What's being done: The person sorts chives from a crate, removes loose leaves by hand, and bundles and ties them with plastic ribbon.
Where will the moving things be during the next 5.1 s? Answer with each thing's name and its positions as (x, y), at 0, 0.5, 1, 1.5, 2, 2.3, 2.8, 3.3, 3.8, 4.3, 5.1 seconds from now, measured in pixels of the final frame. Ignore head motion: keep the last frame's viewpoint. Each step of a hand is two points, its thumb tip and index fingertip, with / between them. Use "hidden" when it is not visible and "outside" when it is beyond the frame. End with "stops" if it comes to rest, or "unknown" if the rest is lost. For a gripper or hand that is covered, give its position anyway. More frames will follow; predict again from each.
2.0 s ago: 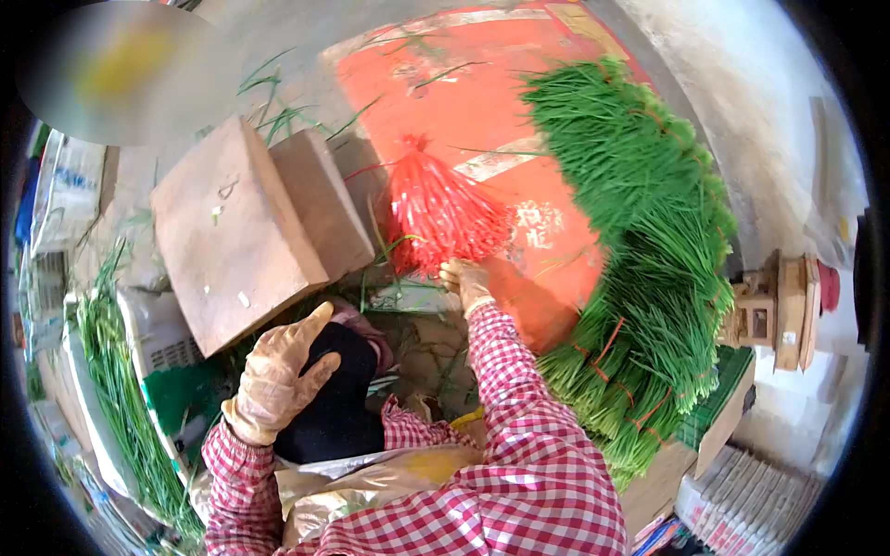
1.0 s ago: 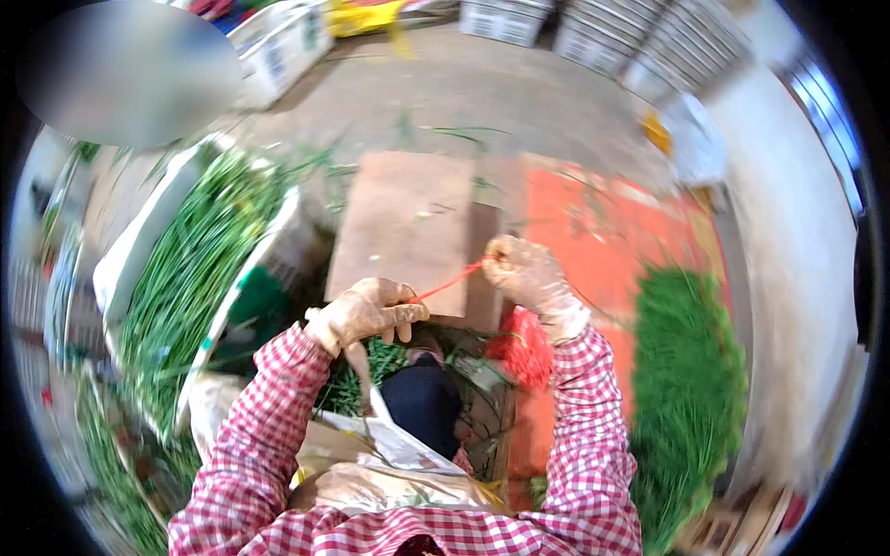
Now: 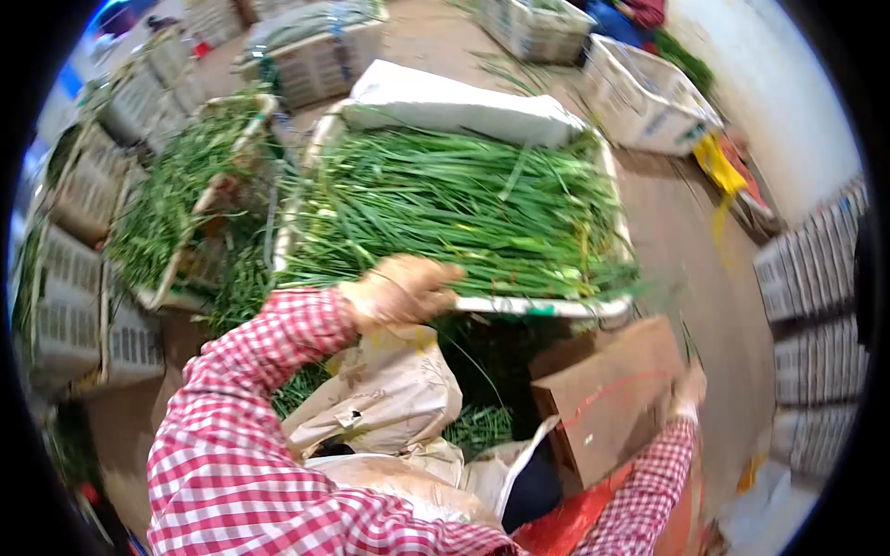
bunch of green chives: hidden (481, 266) (489, 270) (497, 270) (507, 254) (512, 252) (486, 267) (484, 270) (518, 264) (511, 256) (515, 310)
left hand: (455, 305)/(461, 276) (487, 299)/(507, 236) (490, 297)/(501, 238) (500, 283)/(509, 238) (507, 267)/(508, 254) (505, 265)/(506, 255) (518, 294)/(520, 256) (520, 289)/(524, 243) (514, 289)/(537, 250) (518, 254)/(528, 247) (533, 282)/(542, 255)
right hand: (681, 365)/(689, 360) (558, 343)/(569, 330) (532, 351)/(542, 342) (530, 357)/(538, 351) (540, 363)/(548, 358) (546, 345)/(544, 338) (556, 295)/(569, 228) (554, 240)/(575, 266) (569, 238)/(586, 243) (584, 284)/(562, 278) (546, 311)/(539, 305)

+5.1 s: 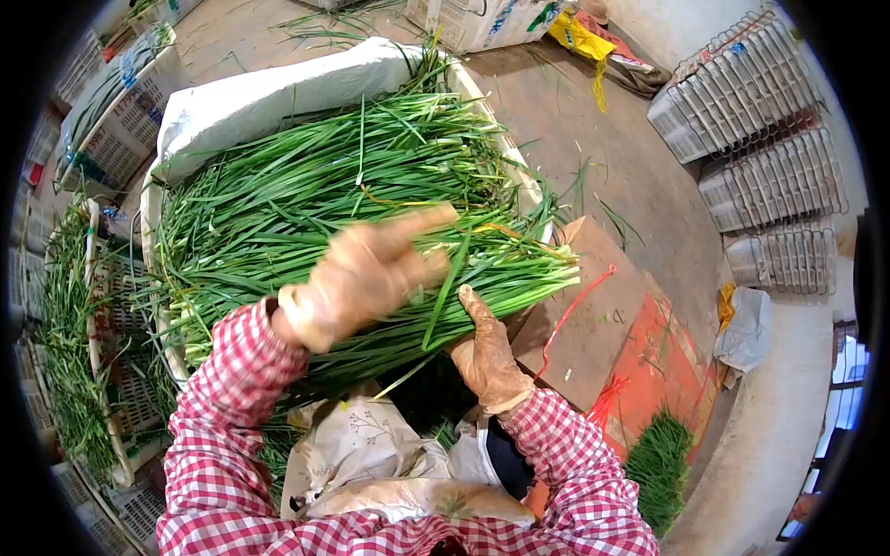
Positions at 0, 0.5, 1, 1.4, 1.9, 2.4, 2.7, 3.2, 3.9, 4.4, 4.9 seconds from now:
bunch of green chives: (431, 309) (389, 239) (361, 236) (370, 234) (315, 207) (292, 223) (296, 227) (281, 213) (233, 247) (255, 240) (246, 209)
left hand: (439, 295)/(434, 247) (376, 245)/(391, 241) (333, 179)/(389, 201) (344, 181)/(380, 209) (241, 251)/(304, 232) (294, 201)/(306, 194) (294, 199)/(304, 194) (262, 204)/(282, 192) (214, 213)/(232, 192) (212, 227)/(225, 206) (242, 225)/(277, 202)
right hand: (466, 295)/(453, 287) (372, 254)/(394, 231) (431, 289)/(445, 271) (394, 251)/(391, 247) (292, 259)/(334, 222) (288, 237)/(337, 206) (454, 192)/(478, 189) (245, 222)/(340, 174) (226, 220)/(265, 140) (358, 145)/(370, 153) (233, 227)/(256, 178)

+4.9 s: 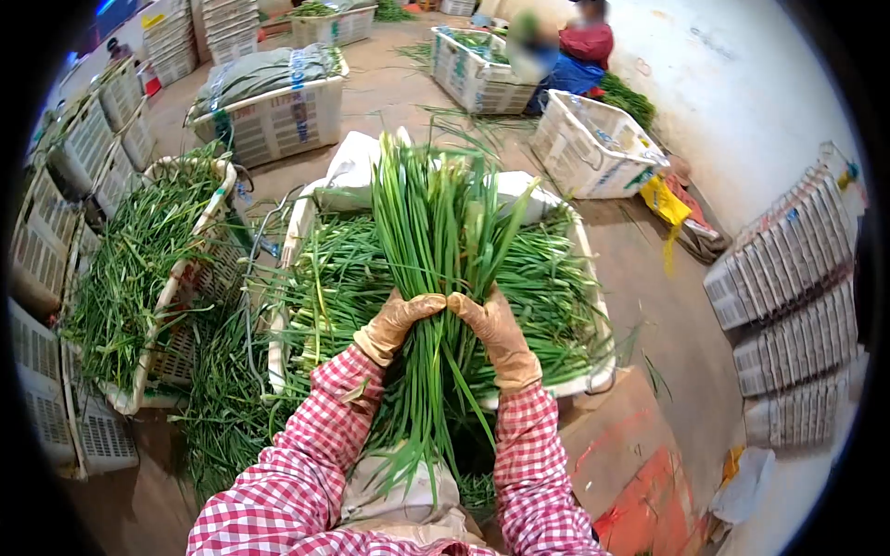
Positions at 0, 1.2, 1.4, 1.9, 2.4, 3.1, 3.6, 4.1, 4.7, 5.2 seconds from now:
bunch of green chives: (434, 278) outside (532, 527) (504, 500) (553, 543) (368, 552) hidden hidden hidden hidden
wisp of loose green chive leaves: hidden hidden hidden hidden hidden hidden hidden (533, 534) (530, 495) (620, 450)
left hand: (416, 286)/(440, 281) (538, 518)/(568, 531) (489, 476)/(538, 486) (473, 455)/(494, 463) (543, 549)/(568, 546) outside unknown
right hand: (456, 293)/(458, 263) (530, 538)/(575, 499) (498, 493)/(507, 490) (487, 482)/(471, 476) outside/(557, 531) outside (479, 512)/(438, 474) (688, 486)/(674, 448) (663, 401)/(638, 397) (808, 350)/(786, 341)

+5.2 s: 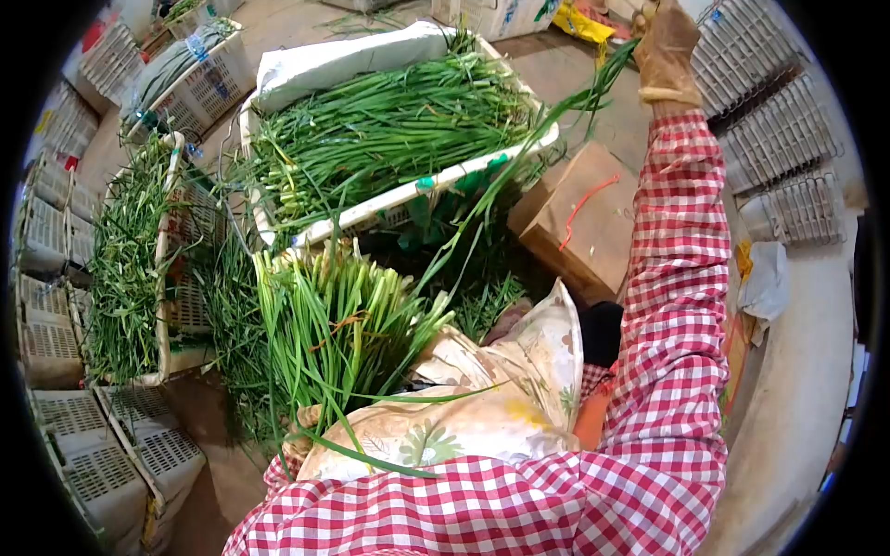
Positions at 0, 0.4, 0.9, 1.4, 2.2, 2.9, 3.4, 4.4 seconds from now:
wisp of loose green chive leaves: (549, 122) (518, 149) (462, 198) (545, 102) (260, 215) hidden hidden hidden

